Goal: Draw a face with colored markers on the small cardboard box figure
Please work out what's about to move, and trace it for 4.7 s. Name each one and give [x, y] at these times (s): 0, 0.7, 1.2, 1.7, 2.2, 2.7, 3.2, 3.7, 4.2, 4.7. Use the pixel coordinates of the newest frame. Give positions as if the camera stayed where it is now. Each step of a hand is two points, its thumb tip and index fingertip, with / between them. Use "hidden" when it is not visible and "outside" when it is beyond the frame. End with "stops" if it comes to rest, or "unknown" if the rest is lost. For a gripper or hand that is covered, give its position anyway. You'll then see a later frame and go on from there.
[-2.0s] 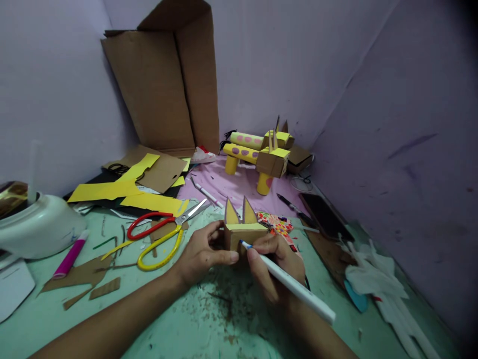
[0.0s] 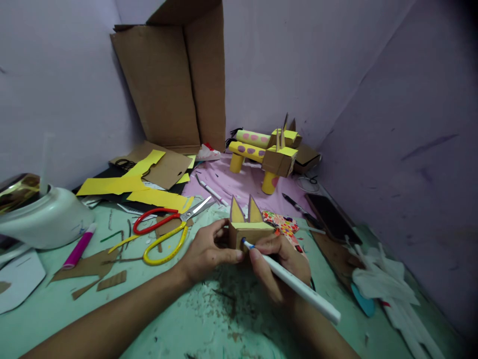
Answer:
white marker with blue tip: [293, 282] [297, 279] [316, 257] [313, 278] [308, 276] [306, 274] [307, 274] [308, 273] [328, 267] [310, 271]
left hand: [247, 257]/[245, 225] [248, 257]/[246, 224] [246, 247]/[240, 217] [250, 247]/[232, 219] [249, 246]/[232, 219] [249, 246]/[232, 219] [249, 246]/[232, 219] [250, 245]/[233, 219] [248, 244]/[236, 220] [248, 243]/[241, 221]
right hand: [254, 250]/[257, 257] [256, 246]/[259, 255] [279, 227]/[278, 236] [271, 243]/[276, 251] [268, 242]/[272, 251] [268, 241]/[271, 250] [267, 242]/[269, 253] [267, 240]/[270, 249] [285, 235]/[289, 244] [271, 240]/[273, 249]

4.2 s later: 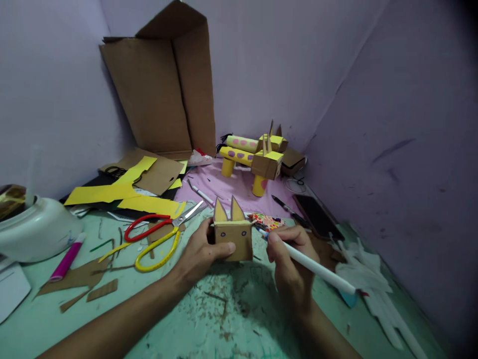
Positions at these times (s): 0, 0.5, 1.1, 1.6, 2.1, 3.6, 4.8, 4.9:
white marker with blue tip: [308, 262] [294, 267] [290, 263] stops
right hand: [271, 235]/[275, 243] [259, 240]/[262, 249] [257, 238]/[260, 247] stops

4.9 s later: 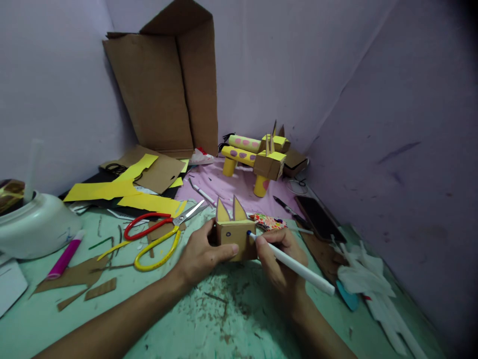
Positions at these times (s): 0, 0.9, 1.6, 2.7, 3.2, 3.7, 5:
white marker with blue tip: [293, 264] [274, 268] stops
left hand: [240, 247]/[233, 224] [230, 250]/[235, 224] stops
right hand: [258, 237]/[260, 247] [241, 242]/[243, 250] [240, 243]/[242, 251] [243, 240]/[244, 247] stops

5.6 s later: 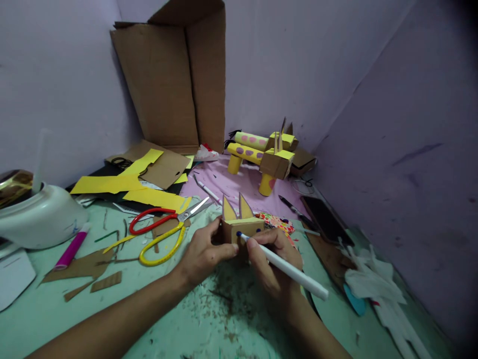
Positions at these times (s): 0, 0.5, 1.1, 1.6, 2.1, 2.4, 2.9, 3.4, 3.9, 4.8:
small cardboard animal head with pointed ears: [242, 233] [240, 233] [241, 225] [241, 227] [246, 235] [245, 234] [245, 234] [247, 239] [245, 248] [245, 248]
white marker with blue tip: [285, 266] [335, 261] [289, 245] [286, 245] [347, 266] [322, 272] [353, 276] [305, 265] [330, 281] [296, 281]
left hand: [239, 249]/[240, 223] [232, 247]/[235, 215] [236, 237]/[231, 208] [237, 239]/[236, 214] [241, 247]/[239, 221] [243, 249]/[239, 223] [242, 249]/[236, 221] [246, 256]/[227, 212] [199, 244]/[198, 245] [242, 270]/[245, 280]
right hand: [251, 237]/[252, 248] [305, 217]/[297, 217] [257, 234]/[265, 219] [257, 235]/[265, 220] [305, 228]/[291, 216] [276, 249]/[269, 248] [303, 239]/[295, 233] [279, 241]/[282, 225] [296, 251]/[289, 230] [276, 268]/[267, 275]

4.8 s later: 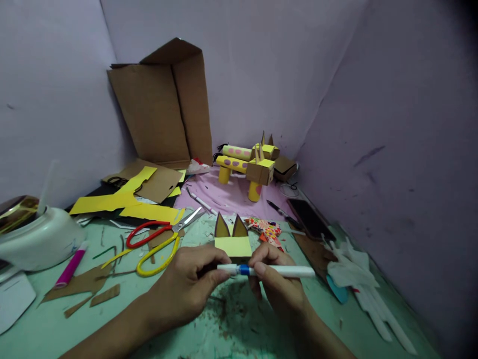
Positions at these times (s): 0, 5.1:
right hand: [255, 261]/[251, 270] [393, 313]/[387, 313]

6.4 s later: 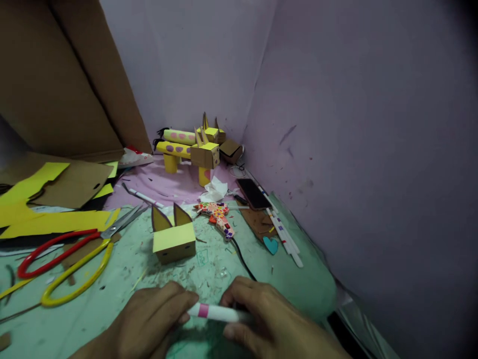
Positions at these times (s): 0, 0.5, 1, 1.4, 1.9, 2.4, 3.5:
white marker with pink band: [220, 313] [212, 318] [235, 264] [231, 260] [217, 232] [215, 230] hidden
left hand: [182, 308]/[204, 303] [180, 318]/[181, 315] [132, 245]/[130, 252] [152, 255]/[153, 216] [175, 244]/[169, 216] [170, 240]/[175, 225] [173, 250]/[170, 227]
right hand: [226, 337]/[221, 318] [211, 315]/[231, 335] [233, 261]/[234, 285] [231, 256]/[228, 276] [211, 214]/[207, 229] [211, 216]/[207, 227] unknown

